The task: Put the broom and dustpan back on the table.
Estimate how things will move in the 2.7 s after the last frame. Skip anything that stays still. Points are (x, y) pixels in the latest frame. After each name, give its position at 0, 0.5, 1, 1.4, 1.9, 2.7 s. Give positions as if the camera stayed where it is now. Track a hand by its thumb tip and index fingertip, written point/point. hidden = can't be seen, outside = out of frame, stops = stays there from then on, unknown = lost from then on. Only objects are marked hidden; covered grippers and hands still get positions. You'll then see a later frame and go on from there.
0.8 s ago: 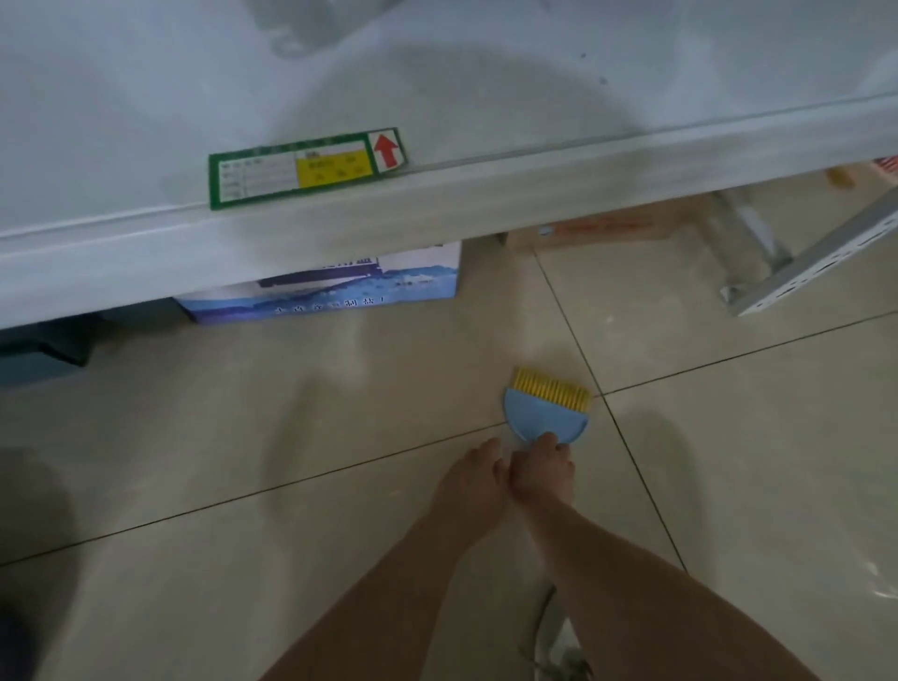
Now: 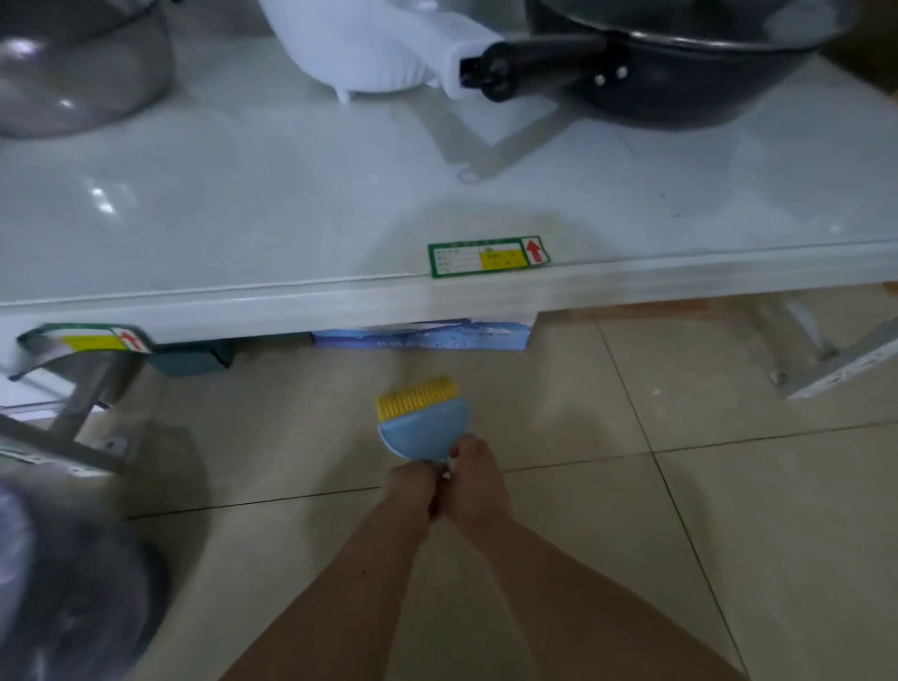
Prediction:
small blue hand broom with yellow bristles: (424, 423) (62, 469) hidden hidden hidden hidden
left hand: (446, 474)/(450, 473) (137, 530)/(131, 538) unknown
right hand: (442, 474)/(451, 457) (97, 555)/(100, 539) unknown

